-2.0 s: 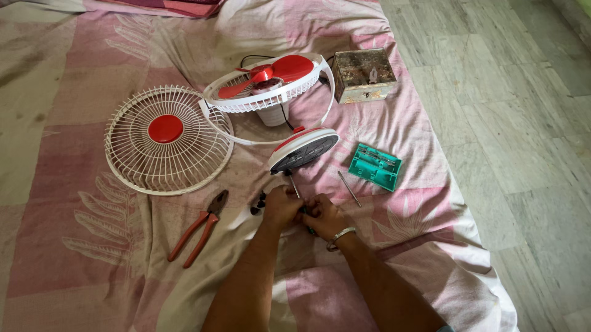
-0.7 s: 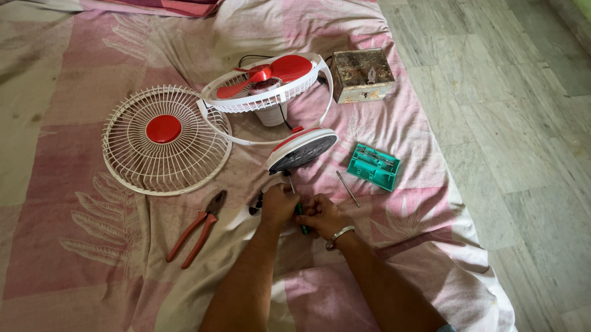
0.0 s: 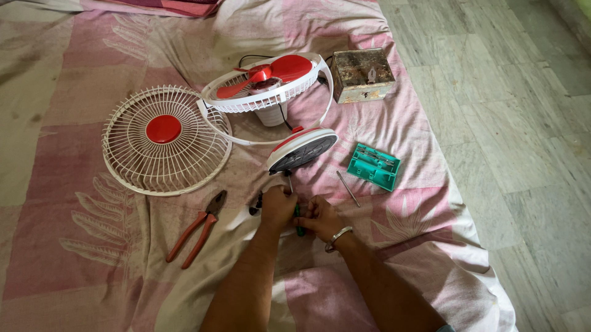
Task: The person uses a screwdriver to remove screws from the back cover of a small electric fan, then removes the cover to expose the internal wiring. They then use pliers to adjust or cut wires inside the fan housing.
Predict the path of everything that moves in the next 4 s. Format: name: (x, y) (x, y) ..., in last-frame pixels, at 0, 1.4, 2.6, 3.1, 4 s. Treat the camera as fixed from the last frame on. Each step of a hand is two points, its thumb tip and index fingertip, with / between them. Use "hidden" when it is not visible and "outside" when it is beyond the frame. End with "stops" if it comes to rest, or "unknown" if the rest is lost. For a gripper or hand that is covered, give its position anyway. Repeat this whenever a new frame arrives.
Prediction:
green-handled screwdriver: (296, 207) (299, 207) (301, 199) (300, 200) (320, 193)
left hand: (295, 194)/(293, 196) (297, 196)/(295, 194) (297, 192)/(294, 193) (300, 186)/(292, 194) (277, 180)/(269, 173)
right hand: (296, 221)/(309, 210) (299, 220)/(309, 209) (302, 212)/(305, 206) (303, 212)/(309, 202) (321, 203)/(326, 203)

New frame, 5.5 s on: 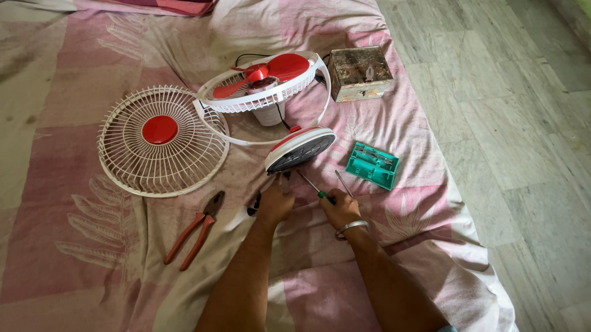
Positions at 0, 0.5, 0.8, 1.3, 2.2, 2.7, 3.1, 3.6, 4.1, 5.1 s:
green-handled screwdriver: (319, 192) (317, 197) (316, 193) (312, 193) (291, 206) (288, 207) stops
small black rubber foot: (286, 174) (281, 213) stops
left hand: (291, 193)/(278, 169) (273, 178)/(274, 181) (291, 219)/(281, 210) (267, 200)/(267, 197) (273, 176)/(269, 170) stops
right hand: (322, 197)/(328, 198) (320, 198)/(325, 201) (320, 197)/(324, 199) (316, 196)/(319, 198) (298, 211)/(293, 219) (292, 213)/(286, 218) (288, 217)/(285, 222) stops

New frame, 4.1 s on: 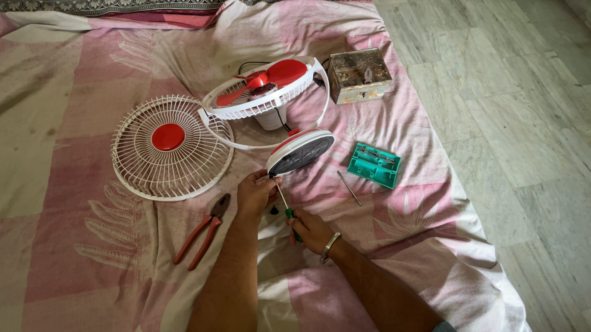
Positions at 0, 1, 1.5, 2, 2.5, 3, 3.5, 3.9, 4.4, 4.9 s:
left hand: (279, 181)/(269, 172) (278, 178)/(270, 171) (290, 195)/(286, 200) (286, 194)/(282, 198) (283, 201)/(283, 202) (291, 200)/(285, 207) (284, 191)/(279, 197) (282, 189)/(282, 195) (286, 195)/(280, 199) (285, 194)/(280, 200)
right hand: (291, 220)/(290, 223) (291, 220)/(290, 222) (288, 219)/(290, 219) (289, 220)/(300, 214) (287, 220)/(288, 211) (304, 225)/(295, 233) (289, 235)/(300, 230) (295, 225)/(289, 221) (292, 227)/(296, 221) (293, 225)/(296, 219)

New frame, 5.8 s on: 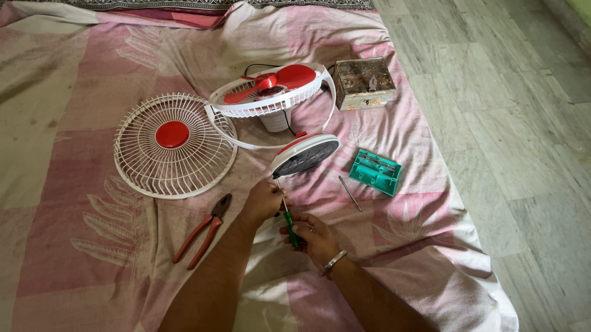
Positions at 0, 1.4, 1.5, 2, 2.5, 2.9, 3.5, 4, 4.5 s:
right hand: (295, 226)/(290, 218) (292, 230)/(297, 215) (292, 228)/(297, 215) (293, 225)/(294, 213) (294, 228)/(298, 213) (299, 224)/(294, 213) (295, 226)/(297, 212) stops

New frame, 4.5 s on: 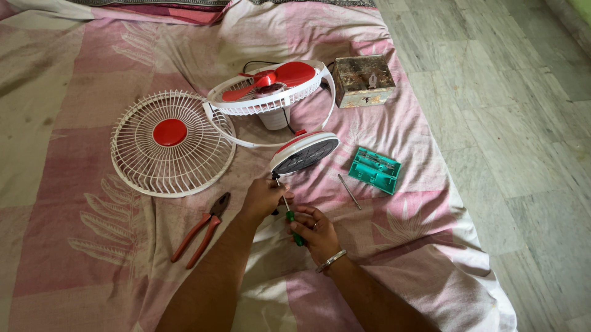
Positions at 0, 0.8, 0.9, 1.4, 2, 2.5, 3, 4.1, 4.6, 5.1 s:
green-handled screwdriver: (289, 213) (291, 214) (291, 214) (301, 221) (311, 212) (311, 204) (309, 202) (309, 201) (312, 198) (312, 197)
small black rubber foot: (275, 176) (275, 176) (276, 176) (272, 186) (267, 198) hidden hidden hidden hidden hidden
left hand: (284, 186)/(285, 186) (287, 182)/(290, 188) (285, 180)/(285, 186) (277, 183)/(279, 187) (273, 210)/(260, 198) (302, 177)/(303, 185) (307, 177)/(304, 184) (307, 176)/(304, 184) (303, 171)/(305, 179) (311, 177)/(307, 186)
right hand: (295, 224)/(298, 209) (299, 221)/(294, 210) (294, 223)/(293, 211) (307, 225)/(304, 219) (318, 218)/(316, 211) (317, 216)/(316, 204) (313, 214)/(314, 201) (313, 213)/(315, 201) (328, 207)/(305, 210) (323, 206)/(307, 212)

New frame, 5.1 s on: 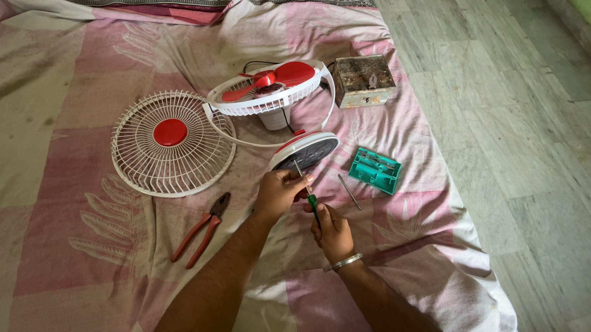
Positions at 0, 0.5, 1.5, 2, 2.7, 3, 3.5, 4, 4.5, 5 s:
right hand: (323, 205)/(307, 212) (325, 203)/(307, 209) (320, 206)/(308, 207) (326, 206)/(306, 207) (319, 209)/(301, 211) (316, 212)/(311, 209) (325, 205)/(312, 200) (322, 206)/(325, 203) stops

